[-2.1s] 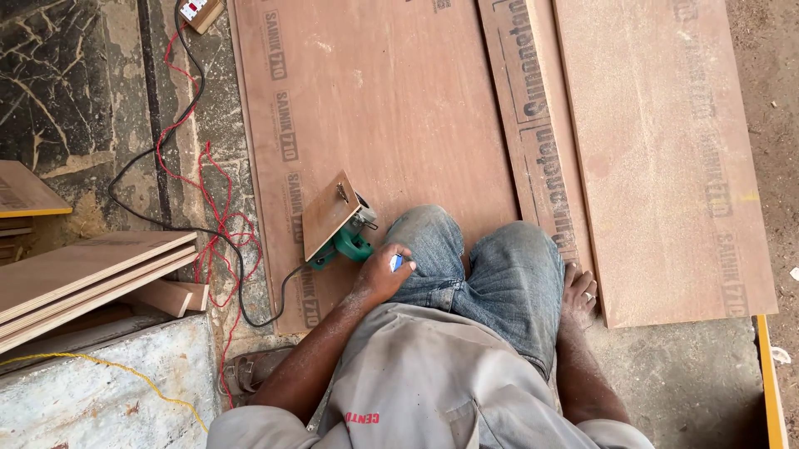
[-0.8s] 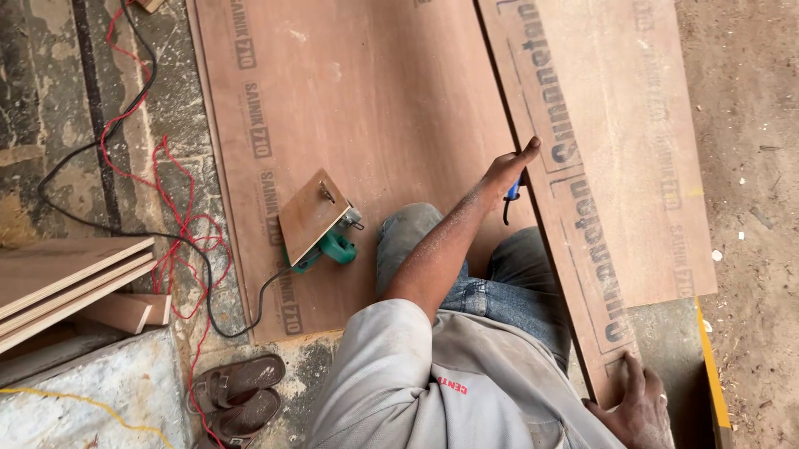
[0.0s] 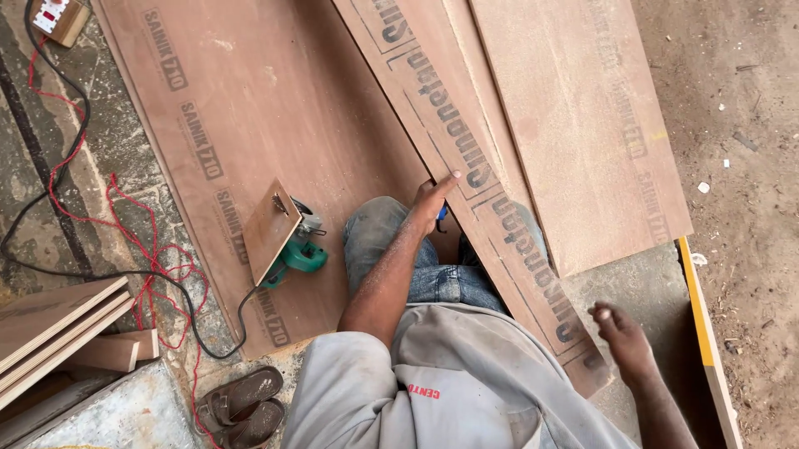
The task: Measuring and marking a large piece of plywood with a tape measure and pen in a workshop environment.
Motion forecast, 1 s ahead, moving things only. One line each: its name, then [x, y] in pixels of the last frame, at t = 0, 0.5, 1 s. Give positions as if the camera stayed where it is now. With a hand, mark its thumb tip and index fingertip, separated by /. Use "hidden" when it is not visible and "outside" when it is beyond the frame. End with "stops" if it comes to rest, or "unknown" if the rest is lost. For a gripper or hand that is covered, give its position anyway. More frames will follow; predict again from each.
narrow printed plywood strip: [472, 175] [472, 168] [477, 153]
blue tape measure: [442, 212] [439, 219] [435, 194]
left hand: [456, 176]/[456, 181] [452, 177]/[451, 199] [442, 145]/[441, 164]
right hand: [604, 308]/[595, 304] [639, 128]/[607, 109] [505, 260]/[547, 201]

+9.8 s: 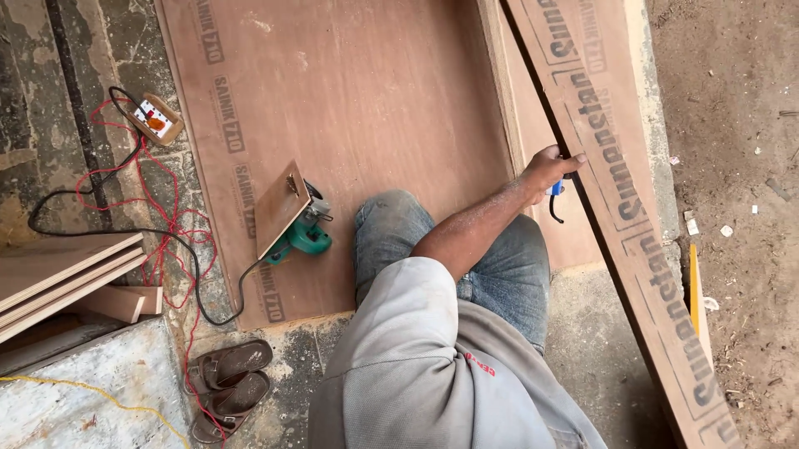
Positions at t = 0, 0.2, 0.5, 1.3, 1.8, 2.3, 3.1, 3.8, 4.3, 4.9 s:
narrow printed plywood strip: [614, 200] [621, 209] [612, 212] [542, 124] stops
blue tape measure: [556, 187] [540, 180] [444, 215] [414, 219] [410, 231] [406, 244] [410, 235] [389, 239] [397, 227] [448, 173]
left hand: [585, 158]/[577, 160] [573, 151]/[556, 140] [463, 185]/[463, 179] [410, 187]/[421, 186] [404, 200]/[414, 198] [399, 212]/[408, 213] [404, 204]/[411, 205] [380, 207]/[388, 208] [398, 212]/[391, 202] [363, 155]/[451, 135]

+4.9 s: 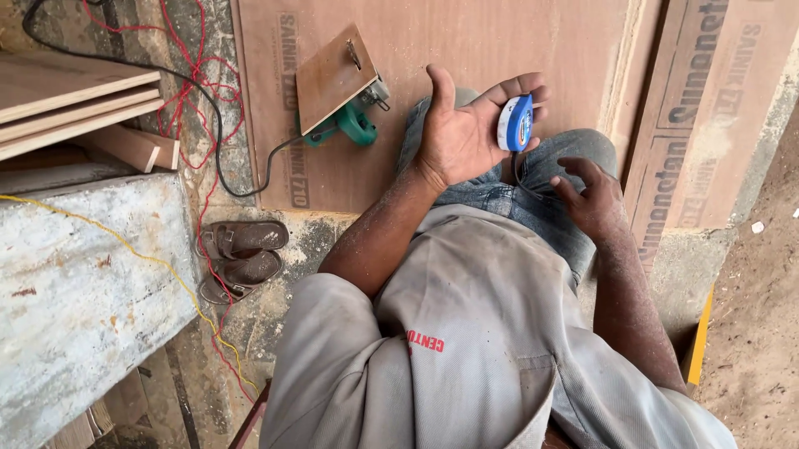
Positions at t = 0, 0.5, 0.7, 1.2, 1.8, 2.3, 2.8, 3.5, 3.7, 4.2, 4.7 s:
blue tape measure: [516, 123] [459, 133] [466, 143] [406, 146] [358, 149] [350, 168] [358, 228] [511, 130] [390, 10] outside outside
green circular saw: [340, 90] [340, 90] [340, 90] [337, 91] [337, 90] [322, 113] [332, 136] stops
left hand: [424, 71]/[534, 78] [476, 126]/[478, 120] [480, 144]/[481, 126] [374, 115]/[347, 133] [349, 100]/[346, 117] [335, 127]/[346, 137] [359, 202]/[361, 206] [515, 147]/[519, 108] [378, 49]/[377, 46] outside outside
right hand: [551, 178]/[561, 161] [557, 192]/[563, 187] [561, 194]/[562, 189] [562, 208]/[568, 201] [559, 205]/[566, 197] [559, 200]/[566, 192] [563, 193]/[571, 185] [582, 152]/[585, 140] outside [543, 132]/[556, 117] [551, 131]/[559, 128]

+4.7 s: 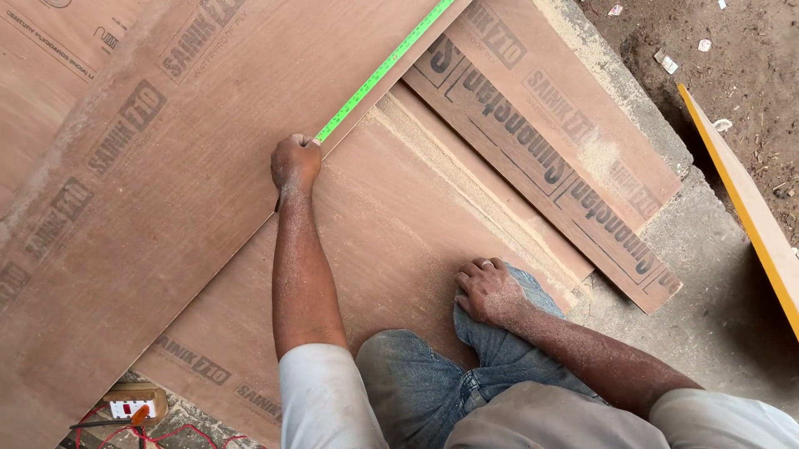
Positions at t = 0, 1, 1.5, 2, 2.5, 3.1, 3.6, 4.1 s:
blue tape measure: [303, 147] [406, 223] [411, 222] [391, 239] [364, 302] [243, 291] [269, 220] [281, 221]
left hand: [315, 145]/[313, 147] [394, 205]/[397, 206] [396, 205]/[400, 209] [377, 216]/[386, 216] [376, 295]/[369, 298] [256, 280]/[248, 281] [282, 216]/[277, 219] [291, 217]/[289, 220]
right hand: [459, 299]/[462, 278] [453, 312]/[457, 291] [450, 309]/[454, 287] [446, 302]/[451, 277] [431, 228]/[428, 234] [477, 79]/[477, 88] [472, 324]/[474, 306] [474, 316]/[480, 304]

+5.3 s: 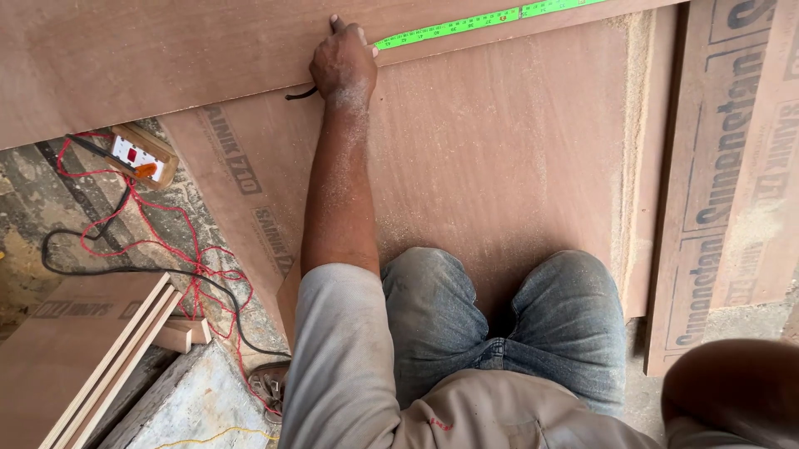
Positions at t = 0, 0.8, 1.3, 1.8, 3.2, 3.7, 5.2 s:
blue tape measure: [356, 50] [353, 59] [351, 65] [256, 93] [264, 113] stops
black pen: hidden [535, 155] [531, 155] [556, 158] [387, 103] [389, 97] [401, 104]
left hand: [374, 48]/[349, 29] [364, 59]/[349, 43] [366, 63]/[353, 48] [300, 87]/[287, 93] [293, 111]/[277, 95] [295, 107]/[283, 100] [302, 107]/[289, 96]
right hand: outside [527, 198]/[571, 124] [523, 198]/[566, 122] [544, 200]/[589, 124] [367, 102]/[361, 100] [366, 96]/[363, 97] [377, 102]/[371, 102]

